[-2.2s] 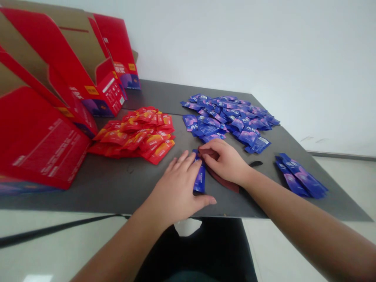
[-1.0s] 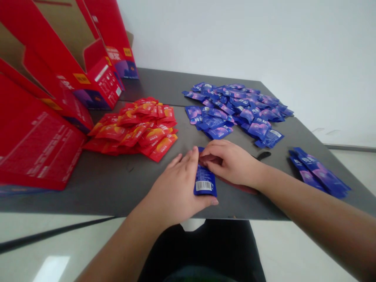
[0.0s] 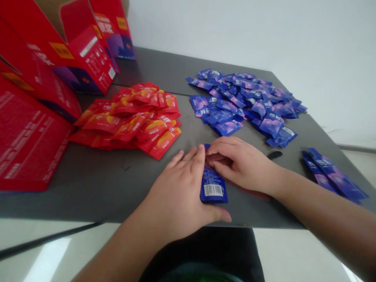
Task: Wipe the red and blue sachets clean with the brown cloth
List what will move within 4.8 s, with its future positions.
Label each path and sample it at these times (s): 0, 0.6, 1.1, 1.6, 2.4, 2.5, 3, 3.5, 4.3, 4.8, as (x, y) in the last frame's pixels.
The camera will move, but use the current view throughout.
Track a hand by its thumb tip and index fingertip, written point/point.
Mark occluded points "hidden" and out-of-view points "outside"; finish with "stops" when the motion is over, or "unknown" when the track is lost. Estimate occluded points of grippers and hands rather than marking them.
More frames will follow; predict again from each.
brown cloth: (244, 182) (234, 196) (243, 176) (254, 165) (276, 174) (276, 174) (249, 159) (254, 164) (253, 170) (278, 173)
blue sachet: (213, 179) (211, 166) (213, 179) (215, 179) (281, 226) (314, 211) (319, 174) (327, 174) (333, 174) (338, 174)
blue sachet: (271, 125) (271, 125) (271, 125) (271, 125) (271, 125) (271, 125) (271, 125) (271, 125) (274, 123) (215, 179)
left hand: (227, 207)/(206, 150) (217, 198)/(206, 147) (222, 208)/(213, 151) (225, 218)/(223, 194) (292, 263)/(301, 253) (293, 252)/(298, 233) (241, 187)/(243, 160) (241, 185)/(242, 155) (242, 188)/(241, 170) (207, 150)/(202, 138)
right hand: (211, 164)/(207, 161) (212, 194)/(203, 191) (213, 154)/(209, 150) (244, 156)/(244, 132) (326, 264)/(274, 229) (365, 234)/(321, 214) (336, 170)/(329, 163) (330, 159)/(330, 145) (283, 122)/(277, 116) (234, 229)/(218, 191)

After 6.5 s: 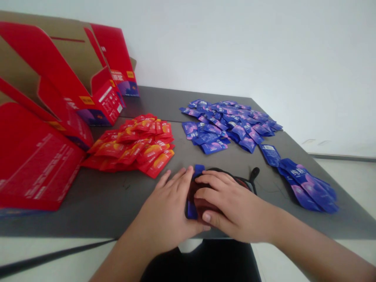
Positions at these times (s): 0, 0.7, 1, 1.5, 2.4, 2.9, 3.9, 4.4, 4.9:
brown cloth: (219, 196) (219, 192) (224, 185) (218, 203) (217, 208) (219, 183) (216, 179) (217, 203) (218, 179)
blue sachet: (193, 194) (200, 198) (201, 198) (197, 194) (196, 194) (200, 202) (200, 199) (196, 191) (201, 198)
left hand: (204, 225)/(195, 172) (209, 216)/(195, 169) (209, 230)/(195, 170) (208, 231)/(197, 171) (203, 222)/(197, 172) (212, 223)/(195, 171) (210, 224)/(190, 167) (206, 218)/(194, 169) (208, 221)/(192, 168)
right hand: (203, 215)/(195, 205) (203, 188)/(197, 185) (209, 180)/(203, 176) (202, 207)/(199, 208) (202, 216)/(199, 216) (203, 180)/(199, 175) (199, 170)/(197, 165) (204, 206)/(196, 198) (201, 170)/(199, 167)

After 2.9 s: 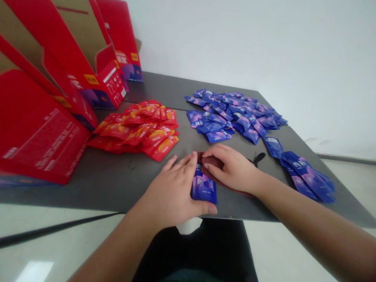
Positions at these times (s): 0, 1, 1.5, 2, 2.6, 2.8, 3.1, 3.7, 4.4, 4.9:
brown cloth: (223, 168) (220, 165) (221, 186) (222, 165) (218, 186) (219, 182) (225, 170) (223, 194) (229, 177) (220, 187)
blue sachet: (204, 184) (204, 183) (200, 176) (204, 182) (200, 172) (201, 180) (205, 181) (202, 174) (205, 180) (200, 174)
left hand: (214, 204)/(200, 157) (212, 206)/(195, 153) (208, 200)/(198, 154) (210, 202)/(197, 154) (202, 191)/(195, 155) (205, 195)/(196, 156) (204, 196)/(196, 156) (200, 194)/(200, 157) (206, 198)/(198, 156) (207, 200)/(199, 156)
right hand: (207, 165)/(203, 160) (204, 155)/(201, 151) (207, 188)/(200, 180) (205, 156)/(203, 153) (203, 185)/(197, 180) (203, 179)/(200, 172) (203, 162)/(203, 156) (209, 195)/(202, 187) (212, 156)/(209, 153) (204, 186)/(201, 182)

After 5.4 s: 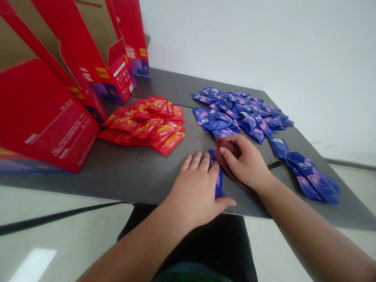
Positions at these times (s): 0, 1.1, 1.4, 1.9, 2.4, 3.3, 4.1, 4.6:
brown cloth: (236, 168) (223, 165) (228, 160) (222, 166) (233, 166) (232, 160) (235, 177) (238, 155)
blue sachet: (217, 175) (201, 170) (204, 171) (200, 172) (213, 174) (218, 175) (213, 167) (217, 170)
left hand: (230, 195)/(216, 161) (208, 188)/(200, 146) (201, 170)/(200, 148) (201, 176)/(191, 146) (208, 193)/(204, 147) (223, 193)/(211, 148) (220, 194)/(209, 142) (224, 209)/(226, 182)
right hand: (221, 149)/(222, 142) (205, 164)/(206, 162) (211, 152)/(211, 150) (204, 165)/(204, 162) (217, 145)/(217, 141) (216, 156)/(215, 154) (217, 178)/(213, 179) (222, 148)/(219, 148)

